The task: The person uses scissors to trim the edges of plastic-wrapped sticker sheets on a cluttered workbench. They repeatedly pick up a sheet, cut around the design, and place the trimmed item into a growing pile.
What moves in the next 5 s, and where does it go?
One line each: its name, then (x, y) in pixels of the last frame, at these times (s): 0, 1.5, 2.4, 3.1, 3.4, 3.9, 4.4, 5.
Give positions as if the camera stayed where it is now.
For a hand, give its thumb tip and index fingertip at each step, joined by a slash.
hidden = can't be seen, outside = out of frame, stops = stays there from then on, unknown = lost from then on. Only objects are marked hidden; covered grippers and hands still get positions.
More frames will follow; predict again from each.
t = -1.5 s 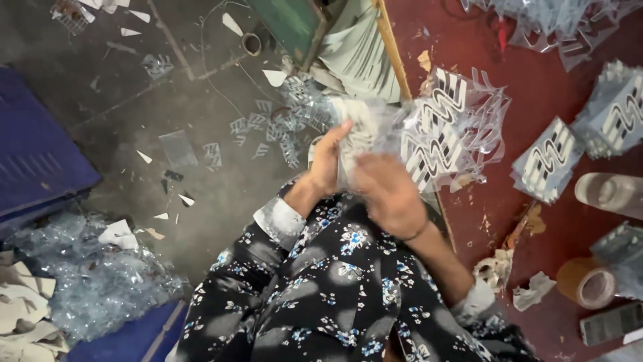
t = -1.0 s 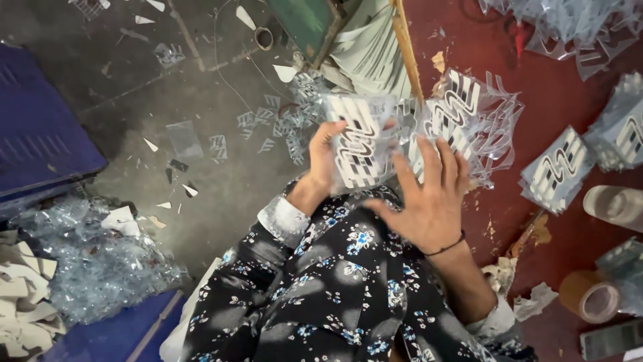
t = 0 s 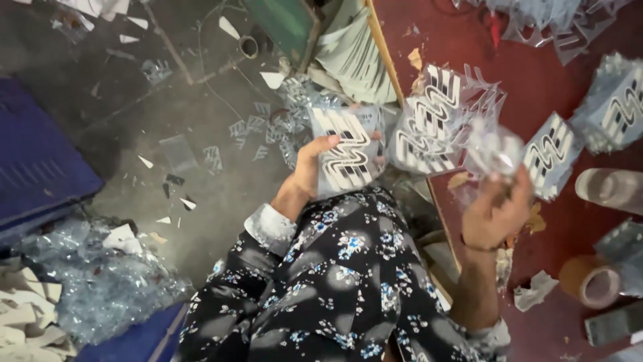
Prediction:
stack of clear sticker sheets: (347, 149) (352, 145) (360, 149) (346, 146) (355, 148) (344, 147) (353, 173) (369, 150)
left hand: (333, 134)/(365, 112) (344, 130)/(379, 133) (354, 137)/(383, 141) (327, 124)/(360, 102) (336, 138)/(370, 106) (309, 114)/(359, 102) (357, 161)/(384, 153) (367, 141)/(386, 148)
right hand: (488, 171)/(504, 154) (412, 166)/(402, 153) (363, 188)/(372, 167) (355, 184)/(378, 138) (388, 163)/(397, 152) (375, 189)/(421, 113) (340, 207)/(357, 130) (482, 150)/(493, 144)

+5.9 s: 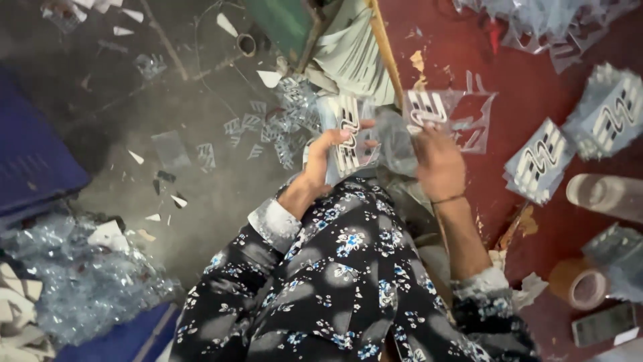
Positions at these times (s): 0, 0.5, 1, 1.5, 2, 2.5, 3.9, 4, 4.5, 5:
stack of clear sticker sheets: (350, 136) (361, 147) (436, 169) (482, 192) (449, 153) (380, 149) (418, 223) (418, 221) (403, 223) (384, 224)
scissors with cloth-wrapped handles: (503, 241) (503, 241) (503, 241) (503, 241) (475, 214) (464, 213) (429, 227) (424, 223) (418, 212) (410, 233)
left hand: (344, 135)/(371, 124) (349, 140)/(381, 146) (400, 205)/(442, 159) (441, 181)/(472, 164) (399, 154)/(421, 143) (344, 152)/(349, 139) (378, 227)/(387, 212) (377, 224)/(385, 210) (368, 214)/(373, 201) (356, 210)/(354, 202)
right hand: (429, 142)/(431, 127) (389, 132)/(397, 102) (445, 196)/(444, 178) (466, 194)/(486, 178) (451, 244)/(469, 248) (448, 248)/(438, 240) (396, 304)/(396, 232) (389, 291)/(396, 236) (388, 251)/(398, 228) (381, 268)/(391, 244)

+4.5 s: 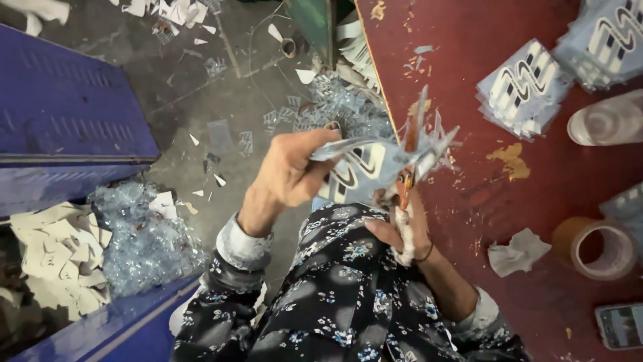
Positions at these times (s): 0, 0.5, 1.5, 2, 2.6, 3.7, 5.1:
stack of clear sticker sheets: (364, 164) (350, 168) (352, 161) (345, 146) (298, 98) (347, 141) (383, 157)
scissors with cloth-wrapped handles: (405, 181) (386, 193) (384, 192) (423, 167) (358, 208) (379, 197) (402, 207)
left hand: (330, 152)/(335, 137) (324, 150)/(323, 143) (320, 155)/(330, 135) (312, 148)/(323, 128) (261, 88)/(260, 75) (313, 133)/(316, 120) (341, 146)/(345, 134)
right hand: (372, 219)/(383, 195) (356, 227)/(366, 201) (364, 229)/(379, 222) (382, 204)/(394, 197) (355, 266)/(349, 227) (344, 244)/(360, 218) (379, 227)/(381, 202)

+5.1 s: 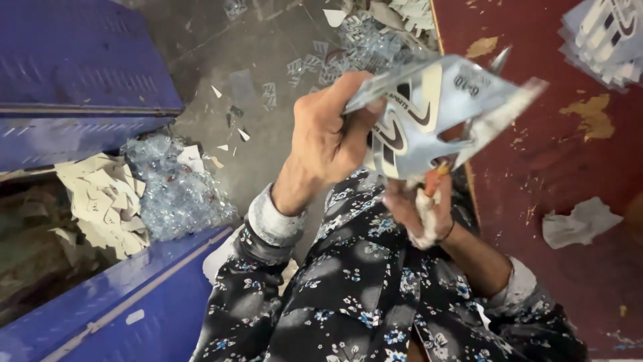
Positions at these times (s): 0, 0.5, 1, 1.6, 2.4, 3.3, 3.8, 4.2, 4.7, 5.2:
stack of clear sticker sheets: (422, 116) (338, 36) (329, 69) (339, 65) (392, 42) outside outside outside outside outside
scissors with cloth-wrapped handles: (436, 176) (376, 188) (378, 136) (384, 136) (403, 150) (413, 126) (425, 109) (503, 131) (483, 174) (502, 179)
left hand: (373, 101)/(379, 86) (296, 22)/(298, 13) (299, 53)/(297, 36) (301, 49)/(298, 41) (345, 41)/(349, 37) (362, 21)/(362, 12) outside (351, 12)/(349, 3) (596, 56)/(580, 24) (595, 121)/(616, 23)
right hand: (407, 196)/(411, 170) (385, 250)/(376, 223) (352, 212)/(353, 179) (358, 188)/(372, 179) (362, 192)/(411, 152) (392, 139)/(448, 124) (410, 135)/(443, 128) (458, 157)/(482, 170) (465, 202)/(493, 206) (492, 206)/(512, 202)

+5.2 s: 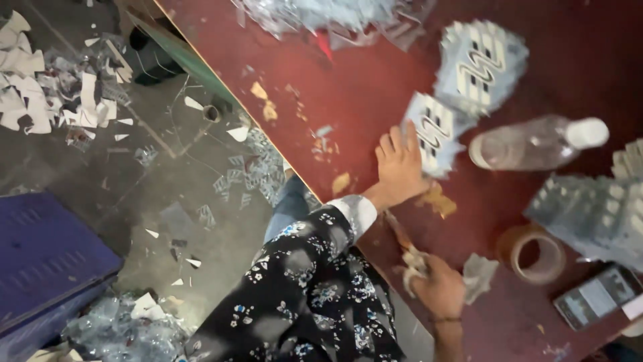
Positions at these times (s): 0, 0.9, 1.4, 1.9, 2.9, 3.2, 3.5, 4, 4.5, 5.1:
stack of clear sticker sheets: (435, 131) (413, 135) (399, 138) stops
large heap of sticker sheets: (337, 15) outside (368, 34) (387, 95) (261, 78) stops
thin stack of clear sticker sheets: hidden outside outside outside (420, 85) (257, 121) (229, 157) (268, 160) (297, 174) (282, 175)
left hand: (435, 182)/(404, 121) (244, 142)/(225, 127) (281, 77)/(269, 56) outside (297, 103)/(302, 93) (221, 144)/(196, 109) (150, 162)/(182, 122) (188, 163)/(225, 126) (211, 174)/(255, 158) (187, 181)/(215, 145)
right hand: (409, 270)/(422, 259) outside (365, 49)/(396, 12) (346, 115)/(383, 84) (370, 96)/(386, 71) (230, 166)/(210, 146) (348, 63)/(377, 42) (335, 126)/(334, 120) (264, 210)/(254, 206) (273, 178)/(278, 151)

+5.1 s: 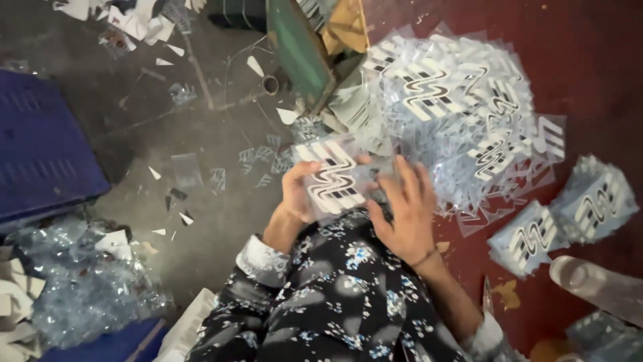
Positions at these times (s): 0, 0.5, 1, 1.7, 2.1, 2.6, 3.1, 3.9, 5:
thin stack of clear sticker sheets: (335, 178) (310, 169) (338, 176) (359, 178) (382, 178) (372, 188) (367, 176) (380, 180) (378, 188)
left hand: (313, 163)/(351, 137) (270, 149)/(321, 121) (323, 165)/(368, 149) (373, 167)/(416, 143) (373, 160)/(401, 171) (369, 171)/(402, 170) (386, 172)/(423, 141) (388, 191)/(433, 141) (397, 191)/(430, 143)
right hand: (384, 196)/(409, 174) (447, 142)/(447, 139) (367, 209)/(405, 133) (490, 172)/(512, 172) (426, 218)/(432, 206) (378, 227)/(424, 177) (508, 202)/(507, 196) (405, 229)/(434, 214) (443, 228)/(444, 217)

